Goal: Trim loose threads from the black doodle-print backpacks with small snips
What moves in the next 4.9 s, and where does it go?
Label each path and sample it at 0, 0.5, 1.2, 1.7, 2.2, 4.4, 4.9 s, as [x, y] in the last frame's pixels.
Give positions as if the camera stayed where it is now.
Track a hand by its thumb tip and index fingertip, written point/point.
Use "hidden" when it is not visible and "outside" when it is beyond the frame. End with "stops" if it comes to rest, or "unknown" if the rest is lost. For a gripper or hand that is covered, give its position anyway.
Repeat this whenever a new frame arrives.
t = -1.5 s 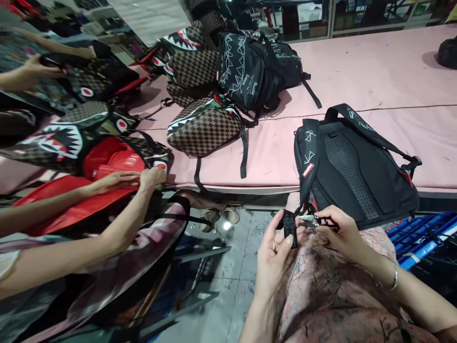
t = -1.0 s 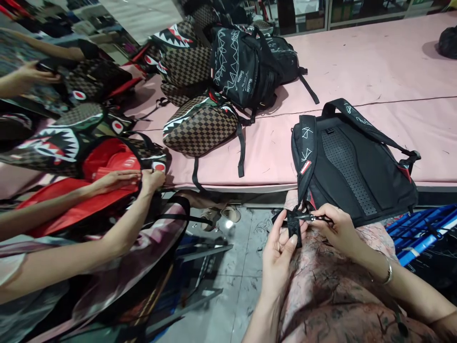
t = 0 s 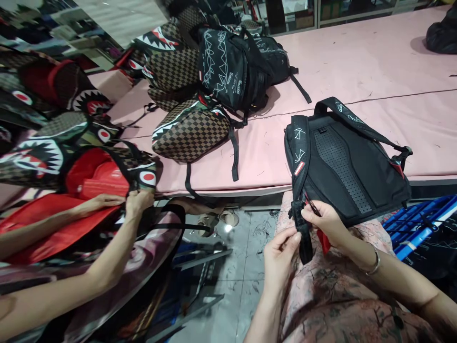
small red-handled thread snips: [318, 223] [311, 223] [310, 222] [309, 227] [337, 216] [313, 216] [305, 214]
left hand: [301, 236]/[301, 230] [289, 231]/[287, 224] [293, 231]/[293, 226] [280, 231]/[281, 226] [290, 205]/[287, 199] [283, 230]/[281, 218] [290, 212]/[295, 204]
right hand: [301, 213]/[306, 214] [316, 223]/[309, 220] [310, 224]/[305, 220] [307, 230]/[305, 230] [321, 207]/[322, 209] [296, 209]/[294, 208] [297, 216]/[292, 212]

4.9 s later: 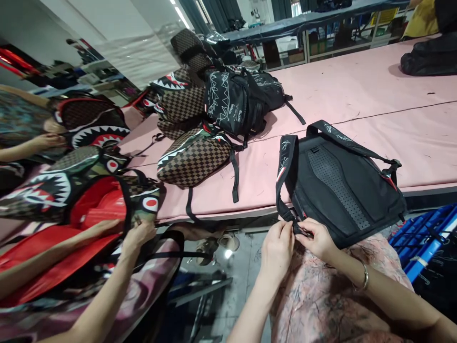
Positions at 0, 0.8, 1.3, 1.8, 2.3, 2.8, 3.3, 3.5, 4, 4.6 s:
small red-handled thread snips: [306, 232] [311, 230] [311, 231] [319, 232] [321, 232] [322, 229] [314, 230] [318, 225] [312, 223] [308, 221]
left hand: [290, 232]/[294, 223] [297, 226]/[294, 232] [300, 232]/[297, 233] [300, 233]/[298, 228] [301, 232]/[298, 226] [301, 233]/[298, 228] [302, 233]/[299, 234] [301, 232]/[299, 236] [301, 235]/[299, 236] [296, 234]/[294, 234]
right hand: [297, 235]/[292, 232] [298, 236]/[301, 236] [300, 234]/[302, 236] [305, 226]/[308, 233] [317, 233]/[312, 228] [318, 229]/[312, 230] [302, 236]/[302, 231] [312, 225]/[307, 224] [312, 226]/[312, 230] [308, 220]/[312, 226]

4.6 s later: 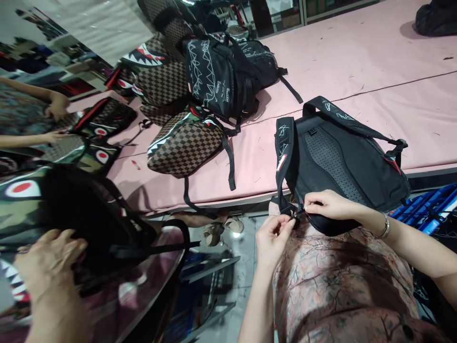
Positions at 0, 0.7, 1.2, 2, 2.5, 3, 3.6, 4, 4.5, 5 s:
black doodle-print backpack: [341, 164] [341, 166] [342, 166] [342, 166] [342, 167] [343, 167] [343, 166] [343, 166] [342, 167] [337, 173]
small red-handled thread snips: [304, 209] [298, 219] [301, 219] [309, 227] [305, 219] [300, 215] [312, 217] [310, 217] [315, 216] [333, 222]
left hand: [292, 222]/[291, 222] [287, 222]/[286, 226] [288, 221]/[285, 230] [295, 220]/[294, 221] [292, 220]/[292, 224] [284, 219]/[281, 224] [287, 215]/[283, 225] [289, 216]/[285, 227] [285, 216]/[282, 224] [253, 224]/[257, 226]
right hand: [305, 208]/[309, 213] [293, 224]/[294, 226] [296, 222]/[295, 223] [307, 220]/[295, 215] [296, 222]/[299, 221] [294, 217]/[294, 218] [308, 220]/[306, 217] [305, 218]/[304, 221] [307, 216]/[306, 218] [319, 216]/[316, 215]

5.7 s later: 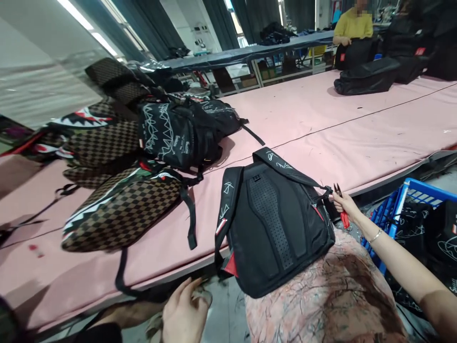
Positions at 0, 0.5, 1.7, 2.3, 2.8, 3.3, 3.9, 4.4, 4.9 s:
small red-handled thread snips: [341, 206] [319, 238] [300, 224] [305, 214] [306, 255] [312, 255] [300, 220] [298, 222] [297, 224]
left hand: [197, 295]/[201, 281] [286, 246]/[277, 228] [281, 236]/[280, 238] [263, 235]/[274, 244] [289, 219]/[285, 235] [271, 225]/[274, 227] [277, 225]/[277, 231] stops
right hand: [332, 192]/[334, 200] [301, 252]/[303, 240] [300, 223]/[304, 225] [301, 222]/[298, 220] [298, 243]/[304, 250] [310, 254]/[301, 235] [301, 223]/[299, 222] stops

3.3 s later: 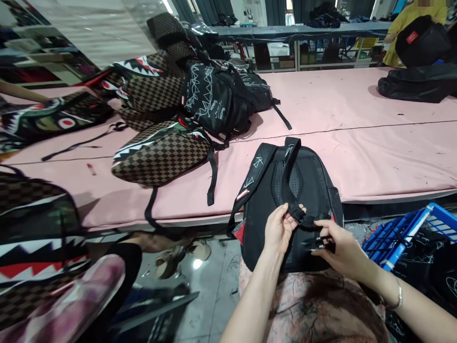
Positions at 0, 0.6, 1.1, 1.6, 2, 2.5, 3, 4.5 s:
small red-handled thread snips: [323, 244] [319, 208] [317, 209] [315, 211] [320, 213] [320, 213] [321, 217] [324, 226]
left hand: [290, 204]/[291, 207] [297, 206]/[294, 212] [298, 206]/[295, 211] [298, 205]/[295, 211] [291, 200]/[294, 203] [306, 224]/[307, 213] [306, 216]/[309, 217] [299, 219]/[304, 217]
right hand: [320, 242]/[316, 223] [320, 211]/[317, 210] [318, 215]/[316, 210] [317, 212]/[315, 212] [313, 225]/[309, 216] [311, 221]/[310, 216] [316, 222]/[315, 222] [319, 227]/[320, 225]

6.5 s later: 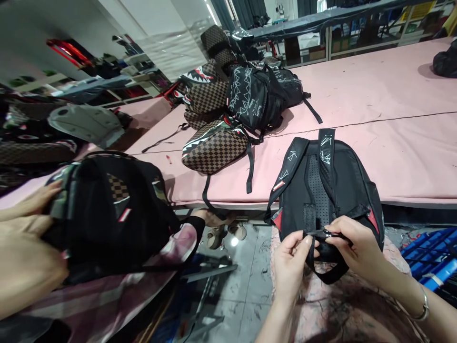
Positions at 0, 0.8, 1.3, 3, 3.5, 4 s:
black doodle-print backpack: [328, 197] [331, 195] [330, 195] [305, 210] [293, 209] [292, 206]
small red-handled thread snips: [333, 235] [337, 221] [333, 233] [289, 186] [280, 191] [278, 194]
left hand: [312, 239]/[314, 241] [319, 247]/[322, 244] [316, 243]/[319, 236] [269, 218]/[273, 203] [261, 218]/[272, 206] [265, 219]/[271, 210]
right hand: [331, 235]/[326, 237] [329, 223]/[330, 217] [335, 236]/[328, 232] [289, 186]/[287, 184] [281, 192]/[278, 191] [279, 196]/[277, 196]

